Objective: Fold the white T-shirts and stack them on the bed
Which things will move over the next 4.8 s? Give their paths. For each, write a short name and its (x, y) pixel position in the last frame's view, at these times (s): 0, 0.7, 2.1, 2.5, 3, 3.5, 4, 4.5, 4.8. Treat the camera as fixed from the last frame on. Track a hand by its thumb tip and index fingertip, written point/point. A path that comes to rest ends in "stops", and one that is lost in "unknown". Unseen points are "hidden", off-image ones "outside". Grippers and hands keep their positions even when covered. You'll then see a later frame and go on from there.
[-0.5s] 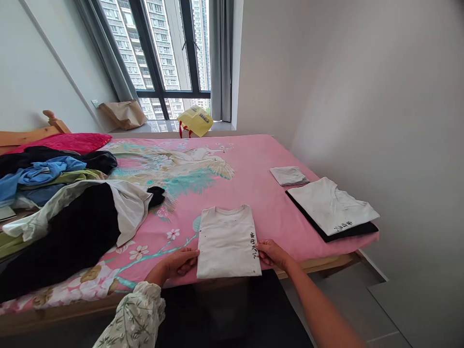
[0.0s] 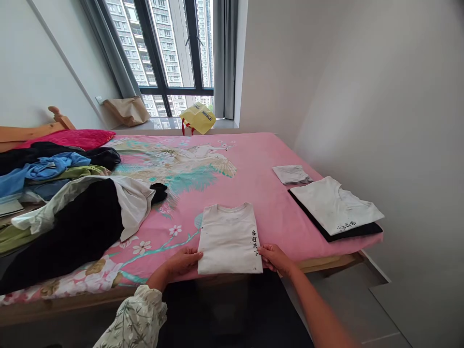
left hand: (204, 254)/(196, 262) (201, 264)/(194, 275) (221, 238)/(216, 223) (208, 220)/(207, 211) (209, 211)/(211, 205) (222, 220)/(215, 208) (221, 217)/(214, 206) (219, 218)/(213, 207) (220, 244)/(216, 225)
right hand: (258, 248)/(263, 256) (259, 254)/(265, 265) (231, 237)/(239, 221) (236, 229)/(241, 218) (244, 224)/(249, 214) (235, 215)/(245, 205) (233, 215)/(243, 206) (234, 217)/(243, 207) (229, 245)/(240, 222)

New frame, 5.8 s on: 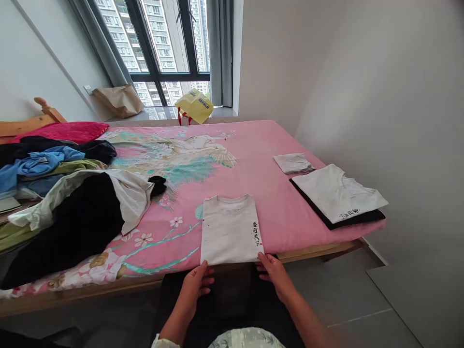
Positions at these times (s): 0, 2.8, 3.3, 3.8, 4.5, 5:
folded white T-shirt with black calligraphy: (231, 230) hidden hidden (331, 183) (337, 180) (334, 179)
left hand: (207, 262)/(209, 268) (265, 223)/(261, 208) stops

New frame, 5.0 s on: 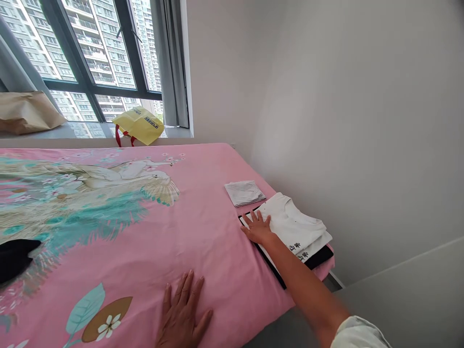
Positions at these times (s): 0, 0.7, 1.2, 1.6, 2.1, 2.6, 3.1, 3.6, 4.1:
folded white T-shirt with black calligraphy: (285, 223) (285, 226) (282, 228) (285, 229) (244, 239) stops
right hand: (242, 224)/(244, 213) (267, 215)/(275, 205) (275, 210)/(286, 201) (283, 215)/(295, 206) (210, 268)/(218, 248) (160, 303)/(173, 272) (157, 313)/(172, 284) outside unknown

